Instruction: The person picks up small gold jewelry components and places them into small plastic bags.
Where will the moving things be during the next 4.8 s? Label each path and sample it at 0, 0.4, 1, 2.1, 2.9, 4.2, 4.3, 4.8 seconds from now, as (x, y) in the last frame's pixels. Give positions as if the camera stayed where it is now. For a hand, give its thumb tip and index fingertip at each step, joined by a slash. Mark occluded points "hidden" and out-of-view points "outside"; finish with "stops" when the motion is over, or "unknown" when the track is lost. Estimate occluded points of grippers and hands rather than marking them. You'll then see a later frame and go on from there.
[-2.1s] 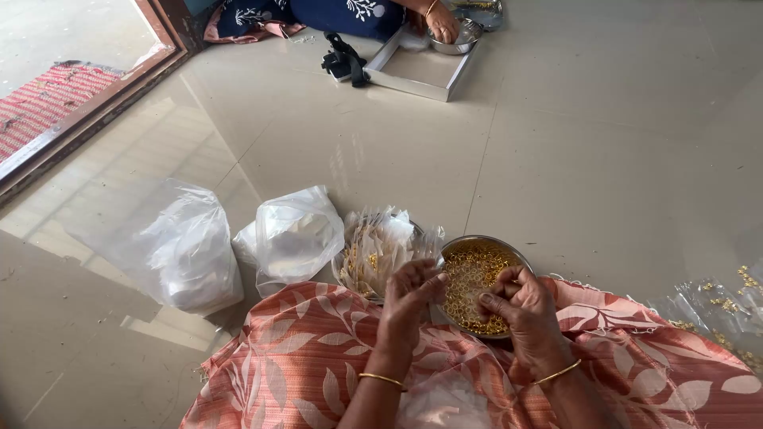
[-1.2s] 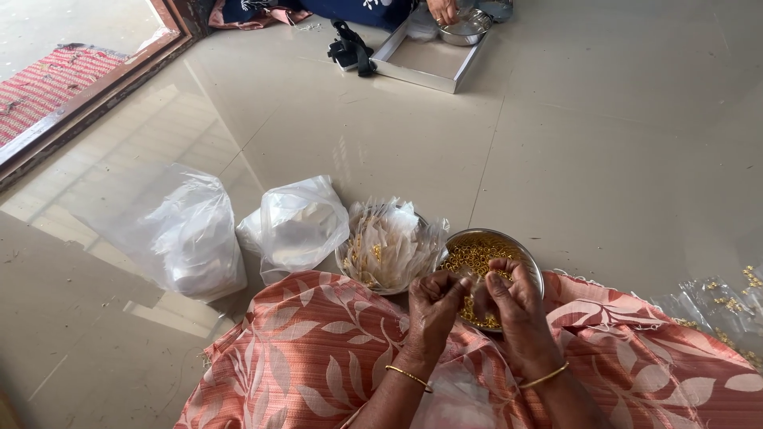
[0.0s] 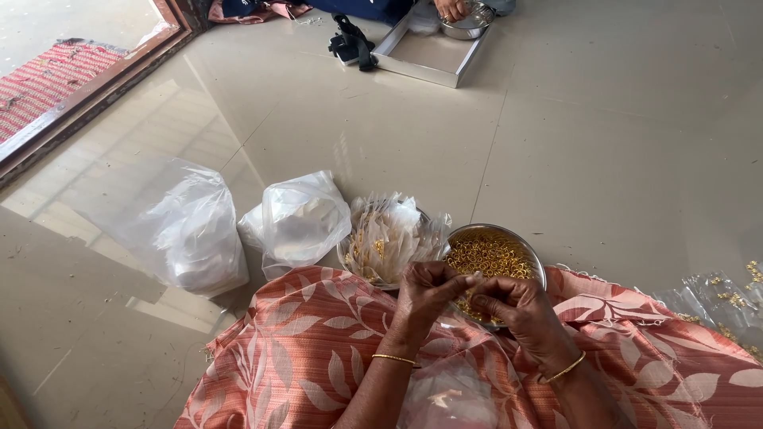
small clear plastic bag: (467, 300) (480, 294) (482, 290) (481, 300) (444, 281) (453, 294) (453, 294) (464, 288)
left hand: (471, 278)/(460, 292) (484, 292)/(461, 289) (483, 293)/(470, 290) (460, 291)/(480, 292) (442, 284)/(445, 282) (461, 305)/(462, 282) (463, 305)/(467, 278) (477, 293)/(465, 286)
right hand: (476, 301)/(471, 296) (498, 278)/(490, 275) (492, 287)/(482, 281) (493, 298)/(492, 280) (478, 290)/(467, 288) (474, 278)/(455, 253) (469, 281)/(454, 255) (481, 316)/(464, 258)

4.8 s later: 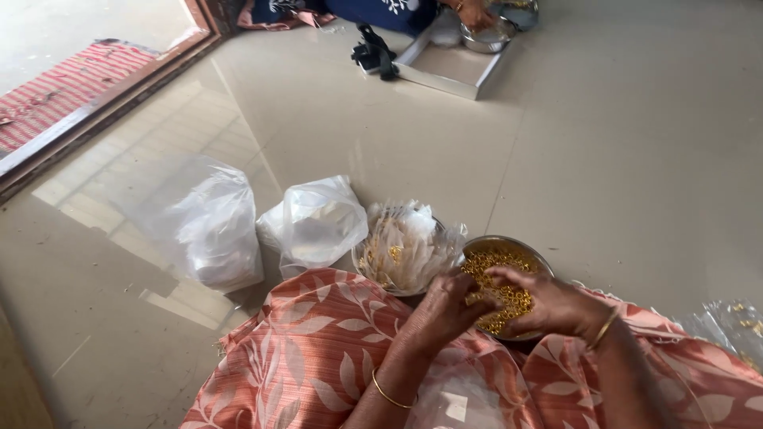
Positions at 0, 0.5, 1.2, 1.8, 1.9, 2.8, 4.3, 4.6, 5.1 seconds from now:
small clear plastic bag: (486, 298) (517, 264) (445, 235) (452, 238) (455, 239) hidden hidden hidden hidden
small clear plastic bag: hidden hidden hidden hidden hidden hidden (404, 321) (478, 284) (477, 290)
left hand: (501, 304)/(487, 297) (456, 303)/(440, 271) (457, 294)/(448, 256) (440, 286)/(438, 260) (448, 293)/(451, 275) (40, 337)/(72, 359) (288, 344)/(336, 349) (467, 288)/(458, 292) (469, 285)/(466, 296)
right hand: (502, 328)/(486, 268) (528, 269)/(521, 254) (451, 224)/(437, 248) (443, 246)/(454, 250) (454, 238)/(465, 251) (355, 415)/(344, 380) (415, 327)/(413, 329) (499, 272)/(495, 272) (477, 294)/(480, 302)

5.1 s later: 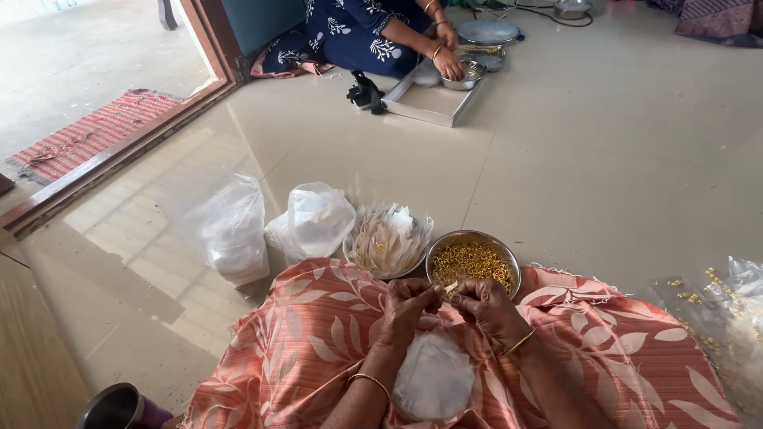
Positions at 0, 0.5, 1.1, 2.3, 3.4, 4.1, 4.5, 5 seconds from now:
small clear plastic bag: (448, 294) (447, 298) (446, 302) (449, 310) (450, 300) (455, 295) (448, 303) (454, 287)
left hand: (440, 288)/(438, 299) (437, 290)/(441, 288) (444, 287)/(426, 312) (454, 308)/(446, 319) (447, 287)/(446, 295) (436, 281)/(444, 288) (441, 290)/(443, 298) (436, 275)/(432, 287)
right hand: (450, 299)/(453, 306) (452, 286)/(465, 301) (449, 299)/(454, 307) (454, 297)/(447, 289) (459, 284)/(459, 284) (470, 271)/(471, 291) (458, 287)/(454, 296) (470, 276)/(474, 284)

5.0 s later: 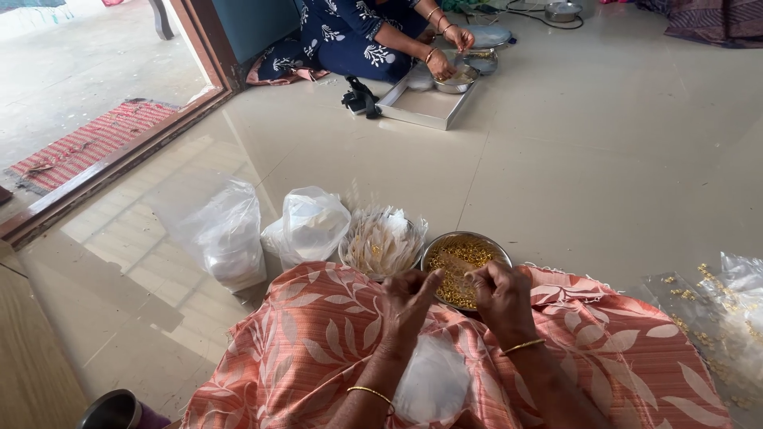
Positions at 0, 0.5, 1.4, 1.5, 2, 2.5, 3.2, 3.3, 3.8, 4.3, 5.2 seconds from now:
small clear plastic bag: (454, 284) (438, 290) (442, 310) (441, 311) (442, 306) (449, 310) (441, 303) (444, 307) (453, 275) (447, 278) (447, 282)
left hand: (436, 271)/(433, 284) (426, 276)/(428, 283) (438, 295)/(442, 286) (439, 295)/(441, 289) (438, 285)/(430, 303) (447, 307)/(447, 294) (436, 284)/(434, 278) (442, 300)/(441, 291) (442, 259)/(441, 257) (446, 265)/(446, 266) (446, 268)/(447, 265)
right hand: (470, 272)/(474, 280) (445, 301)/(442, 269) (451, 301)/(458, 306) (448, 302)/(457, 304) (446, 303)/(449, 312) (448, 295)/(465, 312) (445, 303)/(456, 314) (442, 303)/(445, 314) (460, 277)/(466, 287) (453, 265)/(463, 282) (448, 273)/(452, 284)

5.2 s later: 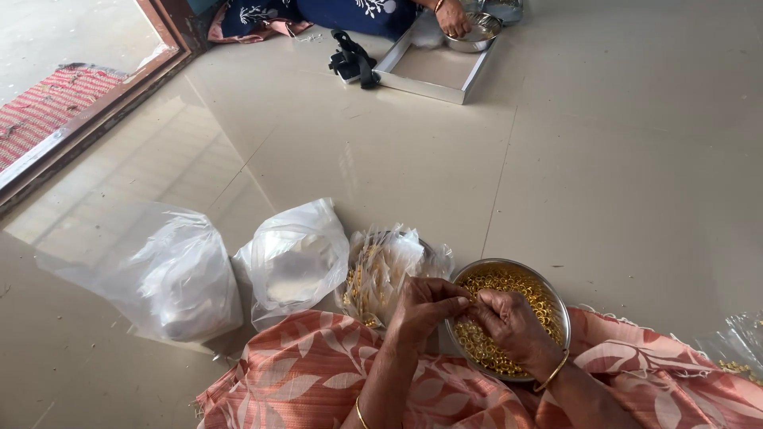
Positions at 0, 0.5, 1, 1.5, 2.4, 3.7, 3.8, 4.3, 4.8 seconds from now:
left hand: (465, 301)/(466, 294) (449, 285)/(450, 287) (458, 292)/(458, 283) (451, 293)/(458, 298) (461, 296)/(449, 301) (472, 297)/(463, 304) (472, 293)/(461, 305) (456, 298)/(461, 292) (457, 294)/(461, 293)
right hand: (467, 306)/(472, 318) (472, 308)/(471, 313) (475, 302)/(486, 319) (474, 299)/(489, 323) (446, 352)/(459, 297) (476, 302)/(477, 311) (476, 300)/(482, 316) (474, 300)/(480, 319) (478, 299)/(485, 312)

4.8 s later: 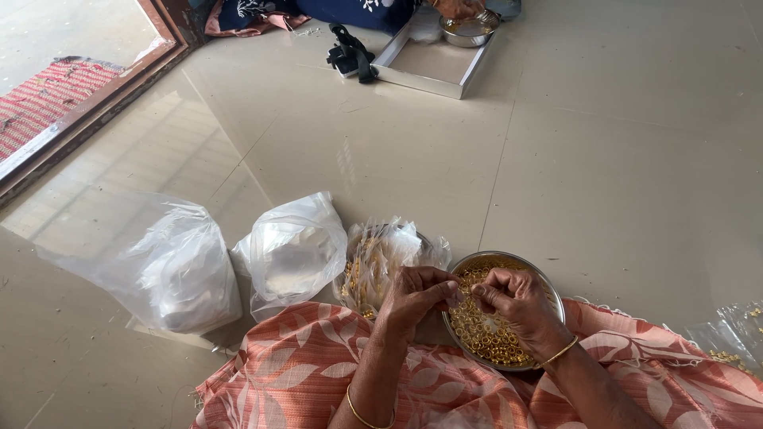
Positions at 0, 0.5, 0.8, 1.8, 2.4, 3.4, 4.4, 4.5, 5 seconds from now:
right hand: (473, 288)/(480, 301) (462, 301)/(485, 303) (470, 297)/(463, 300) (472, 282)/(483, 307) (464, 297)/(473, 301) (459, 295)/(485, 297) (476, 271)/(469, 294) (473, 284)/(470, 294) (481, 277)/(485, 292)

